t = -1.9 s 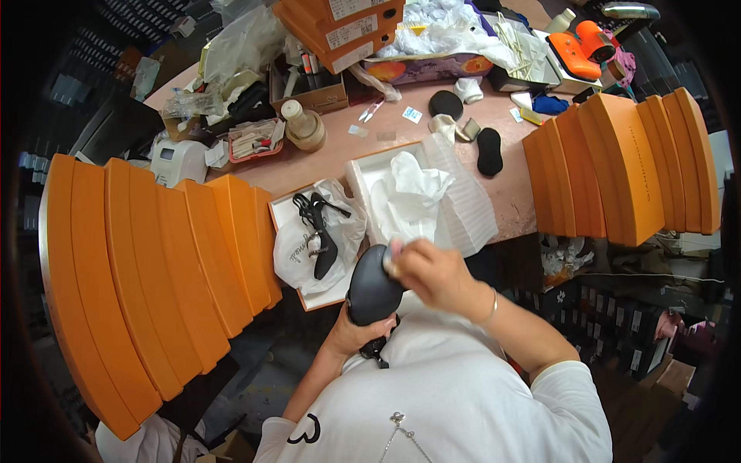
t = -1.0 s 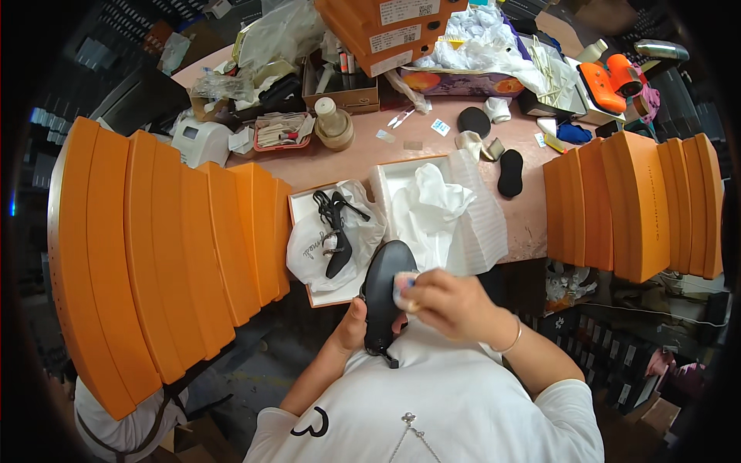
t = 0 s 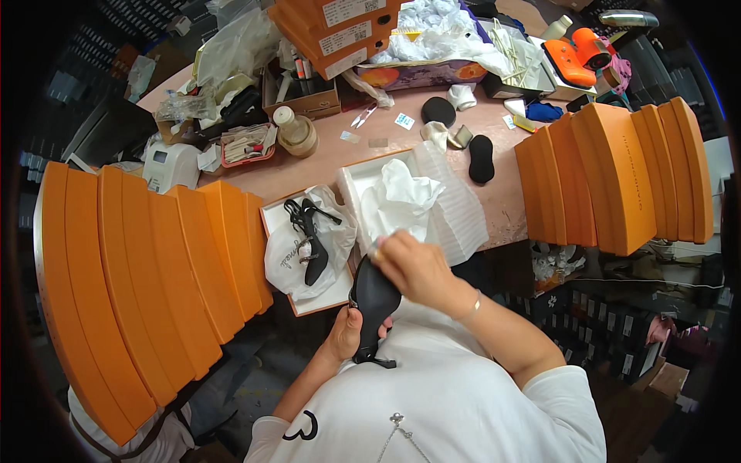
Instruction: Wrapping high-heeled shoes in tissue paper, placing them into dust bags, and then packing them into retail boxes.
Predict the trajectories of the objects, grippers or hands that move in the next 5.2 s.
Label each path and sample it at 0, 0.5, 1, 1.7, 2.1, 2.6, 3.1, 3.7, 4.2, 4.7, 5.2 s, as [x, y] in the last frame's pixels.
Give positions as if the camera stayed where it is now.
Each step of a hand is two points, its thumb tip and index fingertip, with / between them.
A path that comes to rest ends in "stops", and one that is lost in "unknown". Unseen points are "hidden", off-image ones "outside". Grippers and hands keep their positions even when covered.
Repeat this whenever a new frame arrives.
black strappy high-heeled sandal: [374, 301] [362, 298] [364, 301] [371, 307] [378, 304] [388, 304] [370, 300] [322, 248] [330, 256] [361, 260] [364, 247]
yellow polishing cloth: [377, 248] [413, 226] [373, 250] [387, 297] [406, 303] [395, 239] [376, 287] [408, 219] [394, 154] [361, 257] [357, 125]
black oblong sponge: [480, 160] [480, 160] [480, 160] [480, 160] [480, 160] [480, 160] [480, 160] [480, 160] [480, 160] [480, 160] [479, 140]
left hand: [347, 310]/[386, 312] [325, 317]/[378, 301] [334, 314]/[380, 304] [341, 311]/[389, 301] [349, 313]/[390, 305] [356, 313]/[399, 308] [347, 307]/[390, 302] [286, 258]/[340, 244] [290, 239]/[337, 236] [331, 229]/[368, 233] [337, 226]/[373, 226]
right hand: [379, 262]/[387, 255] [409, 231]/[412, 224] [377, 280]/[376, 268] [401, 314]/[391, 305] [412, 318]/[404, 311] [405, 251]/[399, 237] [378, 305]/[379, 289] [384, 184]/[383, 188] [378, 120]/[374, 126] [373, 264]/[360, 258] [467, 143]/[484, 126]

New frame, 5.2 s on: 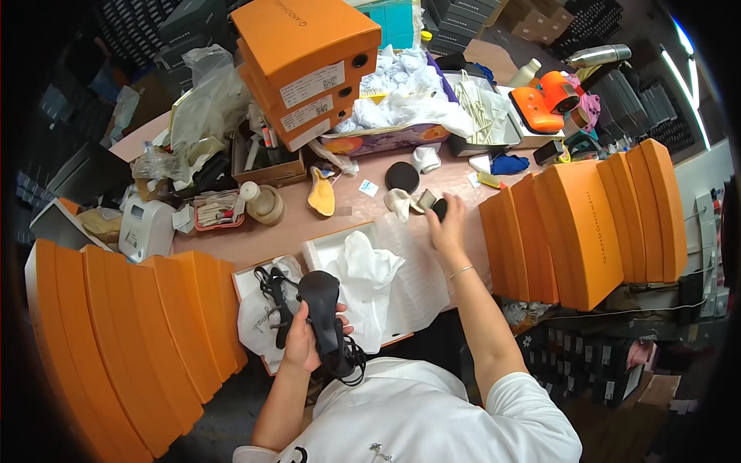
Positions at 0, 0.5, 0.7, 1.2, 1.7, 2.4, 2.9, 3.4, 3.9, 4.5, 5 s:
black strappy high-heeled sandal: [326, 319] [360, 268] [367, 261] [358, 305] [345, 334] [355, 305] [321, 289] [274, 320] [253, 312] [232, 341] [248, 377]
black oblong sponge: [440, 210] [431, 187] [412, 185] [366, 245] [356, 311] [447, 224] [438, 238] stops
white dust bag with script logo: [366, 275] [366, 275] [366, 275] [366, 275] [366, 275] [366, 275] [366, 275] [362, 293] [405, 245] [359, 282] [359, 282]
left hand: [301, 301]/[335, 300] [333, 254]/[370, 259] [336, 241]/[378, 247] [328, 279]/[375, 301] [359, 352]/[358, 340] [365, 337]/[362, 321] [283, 310]/[284, 284] [259, 323]/[277, 297] [240, 316]/[256, 291] [228, 351]/[237, 341] [250, 391]/[250, 380]
right hand: [429, 211]/[446, 193] [433, 194]/[439, 175] [414, 186]/[412, 174] [377, 257]/[369, 244] [353, 324]/[359, 319] [444, 223]/[452, 211] [352, 352]/[342, 339] [362, 313]/[354, 291] [417, 277]/[409, 263] [308, 336]/[289, 317] [284, 339]/[284, 330]

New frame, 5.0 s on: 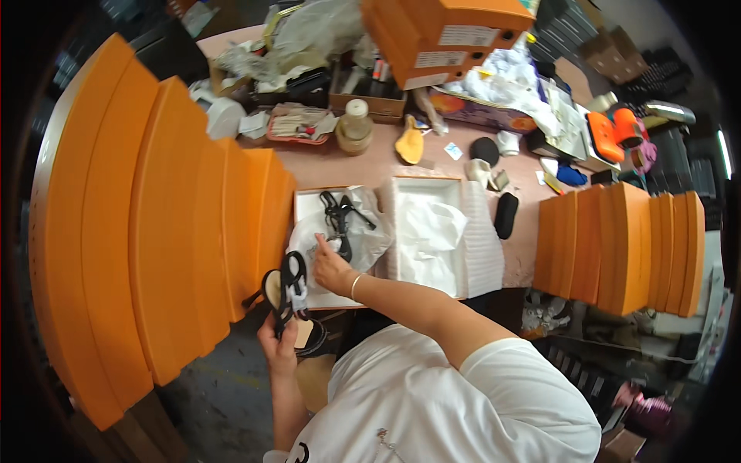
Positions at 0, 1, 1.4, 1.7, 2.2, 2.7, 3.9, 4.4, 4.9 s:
black strappy high-heeled sandal: [291, 304] [317, 251] [304, 253] [378, 276] [438, 266] [379, 210] [365, 232] [351, 232] [305, 234]
white dust bag with script logo: [431, 237] [485, 206] [433, 223] [371, 183] stops
white foam wrapping sheet: [477, 243] [477, 243] [477, 243] [483, 235] [500, 232] [450, 202] [431, 212] [417, 211] [387, 213]
small white and blue desiccant packet: hidden hidden hidden hidden hidden [423, 262] [415, 264] [418, 266] [403, 263]
left hand: [289, 321]/[291, 308] [305, 247]/[322, 235] [294, 257]/[313, 242] [373, 272]/[382, 272] [438, 254]/[445, 261] [371, 191]/[390, 201] [357, 215]/[375, 221] [342, 220]/[359, 223] [294, 229]/[309, 228]
right hand: [327, 276]/[328, 268] [482, 222]/[484, 204] [420, 243]/[425, 211] [464, 275]/[478, 235] [464, 259]/[471, 252] [442, 266]/[441, 257] [427, 274]/[429, 265] [426, 274]/[429, 266] [406, 272]/[407, 258]

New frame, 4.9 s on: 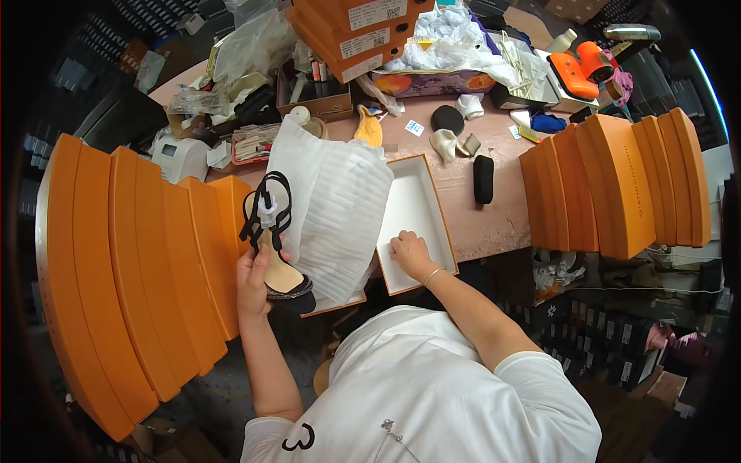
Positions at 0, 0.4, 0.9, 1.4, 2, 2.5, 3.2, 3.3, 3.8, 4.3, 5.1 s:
black strappy high-heeled sandal: [274, 247] [276, 252] [289, 249] [289, 252] [276, 241] [273, 224] [392, 277] [456, 253] [426, 222] [441, 249] [301, 252]
white foam wrapping sheet: [333, 208] [331, 215] [333, 216] [336, 215] [335, 216] [358, 202] [449, 157] [488, 169] [478, 221] [492, 219] [426, 225]
open orange shoe box with white interior: [411, 223] [409, 222] [412, 222] [414, 222] [417, 227] [470, 275] [439, 262] [417, 215] stops
small white and blue desiccant packet: [393, 250] [396, 249] [396, 249] [391, 249] [412, 285] [420, 274] [433, 258] [448, 256] [511, 247] [498, 254] [544, 225]
left hand: [262, 244]/[278, 239] [265, 249]/[279, 247] [277, 244]/[291, 246] [277, 247]/[290, 247] [262, 238]/[277, 234] [256, 217]/[275, 214] [375, 278]/[400, 256] [447, 246]/[462, 246] [424, 209]/[434, 213] [441, 230]/[451, 245] [289, 244]/[301, 246]
right hand: [397, 259]/[395, 245] [420, 249]/[414, 238] [419, 251]/[418, 241] [396, 252]/[393, 240] [415, 293]/[414, 286] [522, 314]/[514, 298] [443, 255]/[438, 255] [495, 240]/[486, 233] [517, 243]/[512, 238] [503, 248]/[498, 243] [548, 225]/[548, 219]

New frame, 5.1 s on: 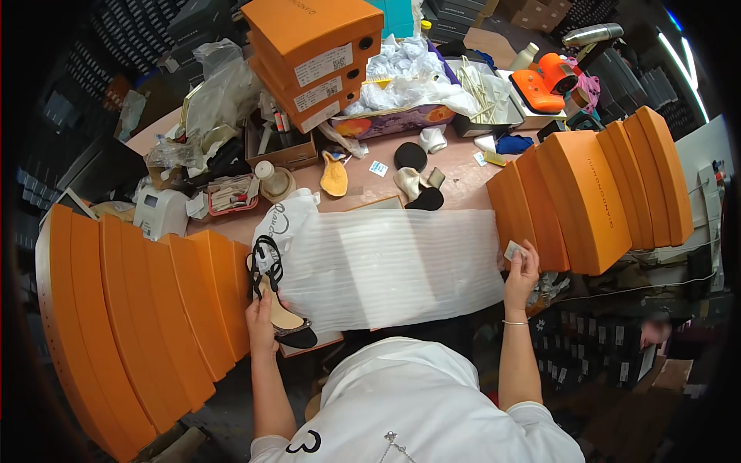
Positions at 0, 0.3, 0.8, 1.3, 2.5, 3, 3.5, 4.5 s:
black strappy high-heeled sandal: [277, 297] [274, 300] [260, 323] [370, 272] [375, 267] [373, 258] [362, 257] [365, 251]
white foam wrapping sheet: [391, 266] [387, 263] [421, 240] [399, 240] [404, 246] [388, 268] stops
open orange shoe box with white interior: [382, 262] [382, 262] [382, 262] [382, 262] [389, 263] [367, 259] stops
small white and blue desiccant packet: [515, 251] [473, 258] [384, 269] hidden hidden hidden hidden hidden
left hand: [265, 290]/[277, 291] [263, 294]/[276, 294] [252, 330]/[268, 311] [361, 263]/[378, 261] [354, 271]/[350, 250] [370, 299]/[363, 277] [369, 292]/[360, 276] [342, 194]/[339, 192]
right hand: [517, 251]/[518, 245] [394, 268]/[388, 251] [368, 277]/[361, 252] [397, 253]/[381, 249] [422, 279]/[429, 241] [419, 262]/[429, 243] [430, 137]/[430, 126] [406, 156]/[406, 161]

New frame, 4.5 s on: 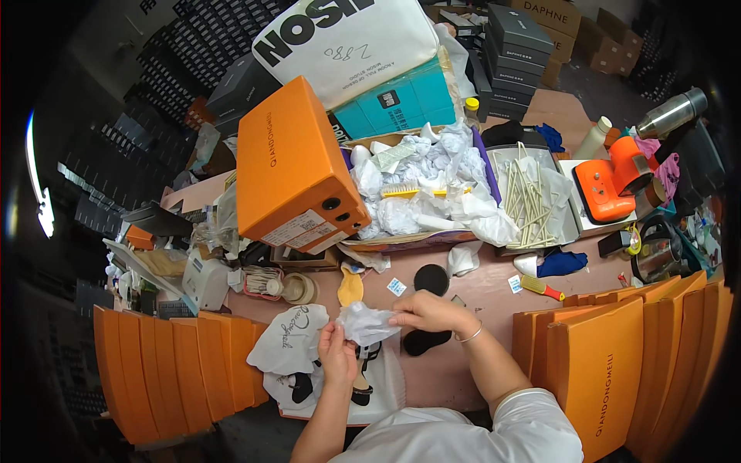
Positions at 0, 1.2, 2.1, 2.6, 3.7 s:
small crumpled tissue paper: [367, 323] hidden [396, 270] stops
large crumpled tissue paper: hidden [375, 265] [390, 376] [384, 359] [399, 397]
left hand: [335, 324]/[335, 320] [362, 280]/[372, 275] [393, 382]/[398, 376] [356, 378]/[364, 369] [385, 416]/[391, 392]
right hand: [393, 308]/[399, 307] [382, 316]/[381, 312] [402, 379]/[401, 374] [409, 348]/[399, 344] [404, 221]/[399, 216]

